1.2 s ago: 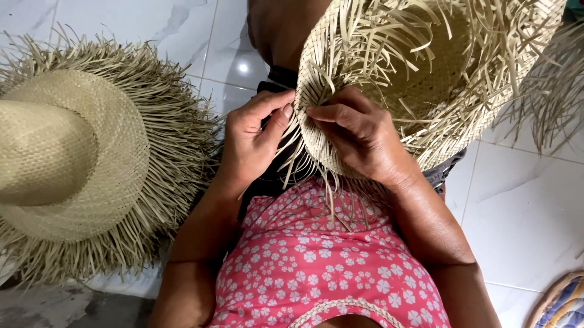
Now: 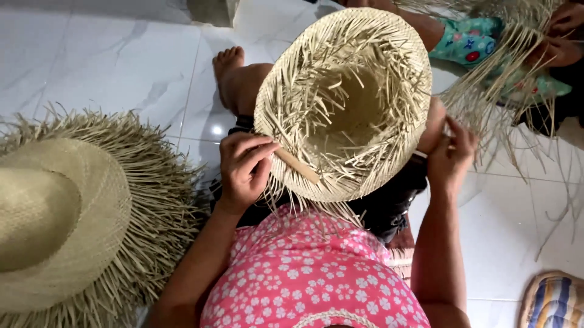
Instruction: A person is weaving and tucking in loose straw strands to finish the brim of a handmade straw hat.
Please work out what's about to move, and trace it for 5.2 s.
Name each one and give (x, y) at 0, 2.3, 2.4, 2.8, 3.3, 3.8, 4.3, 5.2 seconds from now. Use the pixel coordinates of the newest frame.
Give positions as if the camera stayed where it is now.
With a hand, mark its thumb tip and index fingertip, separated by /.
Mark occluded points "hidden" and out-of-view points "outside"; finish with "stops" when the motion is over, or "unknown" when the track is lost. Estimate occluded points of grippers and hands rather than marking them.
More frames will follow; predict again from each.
unfinished straw hat with inward-folded strands: (343, 103) (325, 128) (324, 131) (300, 127) (311, 129) (352, 119) (350, 122) (349, 123)
flat wooden weaving tool: (296, 164) (295, 172) (294, 174) (274, 173) (268, 180) hidden hidden hidden
left hand: (268, 152)/(280, 145) (266, 159)/(282, 155) (264, 159)/(282, 156) (240, 162)/(254, 154) (232, 169)/(247, 160) (260, 175)/(258, 164) (255, 153)/(258, 147) (256, 154)/(254, 151)

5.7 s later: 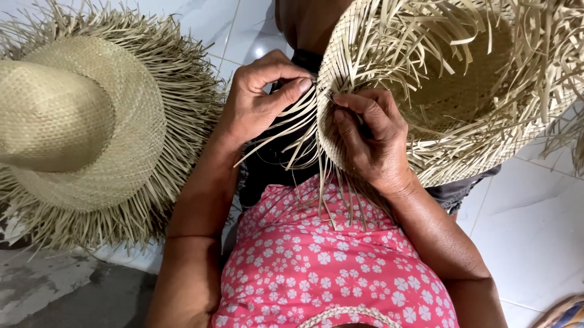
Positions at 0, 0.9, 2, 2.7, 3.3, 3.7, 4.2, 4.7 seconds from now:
unfinished straw hat with inward-folded strands: (449, 73) (452, 74) (457, 80) (454, 83) (457, 83) stops
left hand: (308, 88)/(310, 81) (300, 81)/(291, 67) (318, 100)/(322, 90) (321, 98)/(323, 83) (326, 102)/(326, 89) (316, 104)/(324, 91) (315, 107)/(323, 92) (313, 110)/(322, 97)
right hand: (339, 117)/(338, 100) (351, 131)/(339, 98) (404, 177)/(403, 167) (350, 130)/(341, 113) (348, 129)/(340, 115) (348, 127)/(337, 112) (340, 128)/(332, 113) (350, 121)/(337, 117)

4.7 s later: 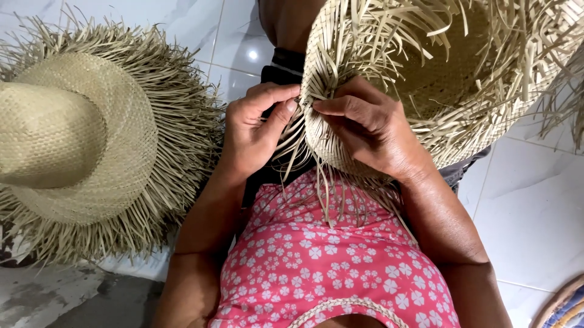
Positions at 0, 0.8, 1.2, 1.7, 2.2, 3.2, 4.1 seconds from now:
unfinished straw hat with inward-folded strands: (435, 62) (436, 59) (437, 60) (436, 61) (438, 58) (435, 79) (429, 86)
left hand: (293, 104)/(301, 91) (291, 94)/(297, 86) (289, 105)/(288, 99) (293, 93)/(290, 85) (301, 89)/(291, 84) (310, 95)/(312, 94) (309, 89)/(303, 89)
right hand: (330, 112)/(316, 109) (317, 109)/(313, 99) (317, 111)/(315, 101) (317, 110)/(315, 101) (315, 110)/(313, 100) (336, 121)/(319, 96) (351, 135)/(333, 112)

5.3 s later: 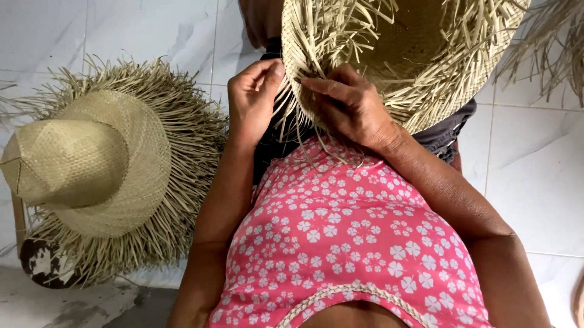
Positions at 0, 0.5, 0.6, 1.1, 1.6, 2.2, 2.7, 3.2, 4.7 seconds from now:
left hand: (283, 72)/(287, 64) (288, 78)/(284, 64) (288, 78)/(286, 65) (282, 88)/(283, 71) (283, 89)/(288, 73) (255, 79)/(261, 63) (281, 78)/(288, 74) (277, 84)/(275, 77) (281, 90)/(262, 115)
right hand: (315, 99)/(305, 82) (316, 102)/(303, 84) (319, 102)/(303, 83) (311, 107)/(303, 87) (321, 99)/(304, 88) (309, 90)/(307, 83) (309, 89)/(305, 80) (305, 93)/(302, 85) (305, 95)/(300, 77)

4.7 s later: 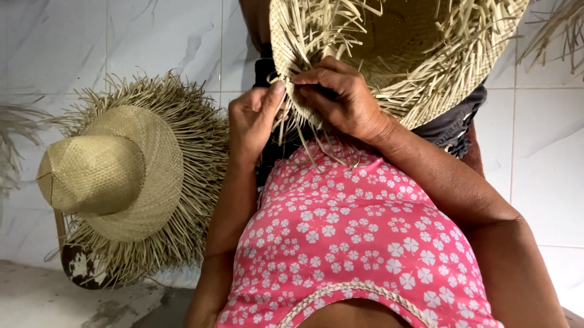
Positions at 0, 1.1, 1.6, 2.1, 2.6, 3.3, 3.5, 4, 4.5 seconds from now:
left hand: (278, 93)/(263, 119) (277, 68)/(280, 72) (279, 71)/(277, 74) (284, 78)/(277, 67) (279, 77)/(277, 70) (284, 87)/(281, 77) (277, 92)/(275, 74) (278, 93)/(275, 77) (283, 97)/(280, 80)
right hand: (302, 96)/(294, 79) (332, 100)/(304, 82) (334, 105)/(310, 84) (335, 93)/(319, 71) (308, 101)/(294, 84) (311, 102)/(295, 86) (302, 107)/(294, 86) (303, 103)/(293, 90) (308, 102)/(301, 94)

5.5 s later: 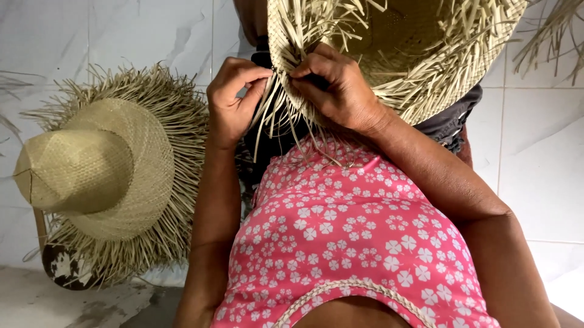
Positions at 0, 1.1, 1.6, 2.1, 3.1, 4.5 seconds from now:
left hand: (270, 81)/(270, 71) (274, 76)/(270, 67) (275, 74)/(266, 67) (277, 80)/(267, 59) (281, 72)/(267, 60) (283, 68)/(281, 85)
right hand: (296, 85)/(295, 79) (298, 85)/(297, 79) (299, 85)/(299, 80) (300, 86)/(298, 80) (294, 86)/(292, 75) (334, 102)/(308, 82)

